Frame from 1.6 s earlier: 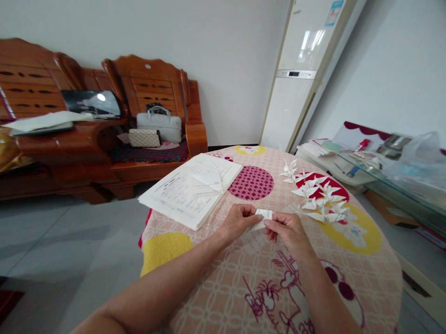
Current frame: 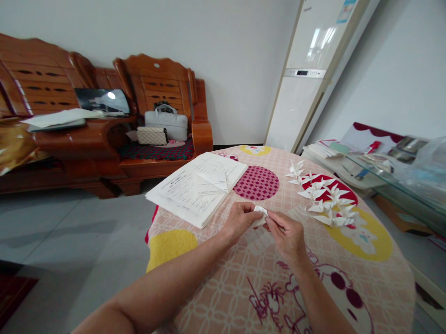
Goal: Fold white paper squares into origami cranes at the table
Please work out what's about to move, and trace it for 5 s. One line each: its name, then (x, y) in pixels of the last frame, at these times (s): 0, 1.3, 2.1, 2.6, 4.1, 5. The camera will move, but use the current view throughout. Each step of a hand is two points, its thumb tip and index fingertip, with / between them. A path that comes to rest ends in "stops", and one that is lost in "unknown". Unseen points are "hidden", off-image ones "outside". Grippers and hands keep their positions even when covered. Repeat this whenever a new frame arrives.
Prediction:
small folded white printed paper: (260, 215) (262, 216) (263, 219) (262, 222) (266, 236) (266, 219)
left hand: (266, 214)/(259, 221) (263, 207)/(256, 220) (267, 211)/(262, 223) (265, 211)/(262, 223) (266, 226)/(263, 228) (262, 213)/(261, 217)
right hand: (268, 219)/(261, 213) (270, 217)/(266, 219) (271, 216)/(269, 225) (270, 218)/(268, 224) (270, 225)/(271, 232) (274, 219)/(271, 224)

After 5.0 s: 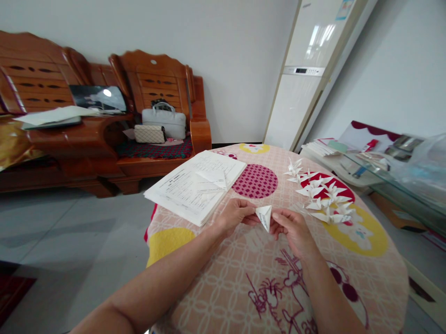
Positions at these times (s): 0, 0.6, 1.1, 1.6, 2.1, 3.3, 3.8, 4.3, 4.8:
left hand: (261, 210)/(259, 215) (266, 218)/(265, 213) (263, 217)/(264, 211) (264, 217)/(264, 211) (263, 216)/(264, 210) (265, 224)/(266, 217) (264, 216)/(263, 209) stops
right hand: (272, 216)/(269, 221) (266, 221)/(263, 220) (265, 220)/(261, 213) (269, 216)/(261, 212) (271, 217)/(265, 210) (268, 217)/(264, 219) (269, 218)/(265, 213) stops

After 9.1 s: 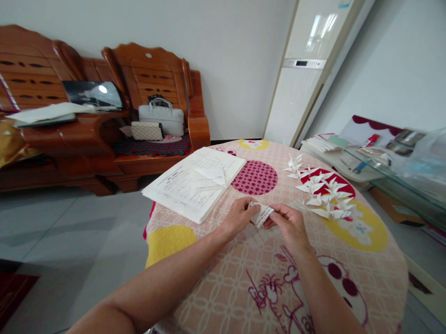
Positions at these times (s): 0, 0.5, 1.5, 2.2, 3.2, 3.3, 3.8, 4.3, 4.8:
left hand: (262, 207)/(259, 212) (256, 206)/(257, 214) (257, 208)/(257, 217) (264, 210)/(264, 208) (261, 213)/(264, 209) (261, 213)/(264, 209) (264, 215)/(264, 209) stops
right hand: (269, 212)/(265, 212) (267, 214)/(263, 214) (267, 215)/(265, 218) (270, 214)/(269, 217) (268, 220)/(266, 220) stops

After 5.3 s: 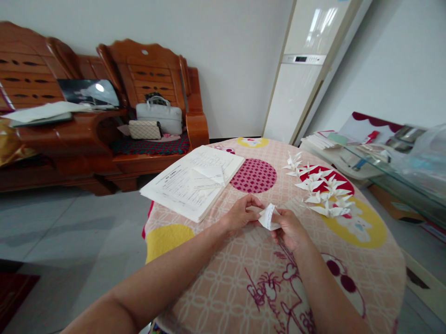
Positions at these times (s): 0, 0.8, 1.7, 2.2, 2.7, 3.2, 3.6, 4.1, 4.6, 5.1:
left hand: (266, 217)/(262, 206) (258, 232)/(269, 236) (255, 228)/(267, 235) (256, 227)/(271, 214) (255, 226)/(268, 212) (256, 225)/(269, 212) (267, 213)/(266, 218) (259, 215)/(266, 215) (261, 215)/(268, 219) (257, 215)/(268, 218)
right hand: (264, 214)/(265, 219) (263, 222)/(267, 227) (272, 226)/(267, 231) (273, 238)/(264, 235) (265, 235)/(266, 239) (265, 232)/(262, 234) (264, 232)/(261, 238) (269, 233)/(266, 239) (270, 233)/(265, 240) (276, 231)/(270, 231)

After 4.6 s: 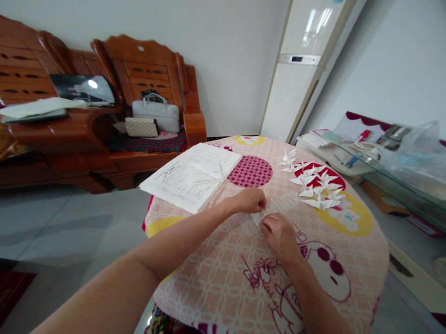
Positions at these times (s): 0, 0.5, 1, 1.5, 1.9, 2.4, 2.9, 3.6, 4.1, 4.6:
small folded white printed paper: (259, 216) (260, 217) (263, 218) (264, 220) (265, 221) (267, 221) (259, 221) (251, 216) stops
left hand: (258, 208)/(263, 212) (254, 208)/(264, 211) (261, 220)/(262, 216) (262, 221)/(264, 220) (263, 222)/(266, 224) (263, 222)/(266, 226) (260, 221)/(263, 225) (239, 206)/(246, 209) (243, 210)/(243, 212) (240, 212)/(242, 211)
right hand: (265, 224)/(261, 231) (271, 222)/(265, 223) (273, 222)/(268, 220) (273, 223)/(267, 225) (278, 223)/(271, 223) (279, 219)/(275, 221) (256, 237)/(260, 214) (252, 240)/(255, 217) stops

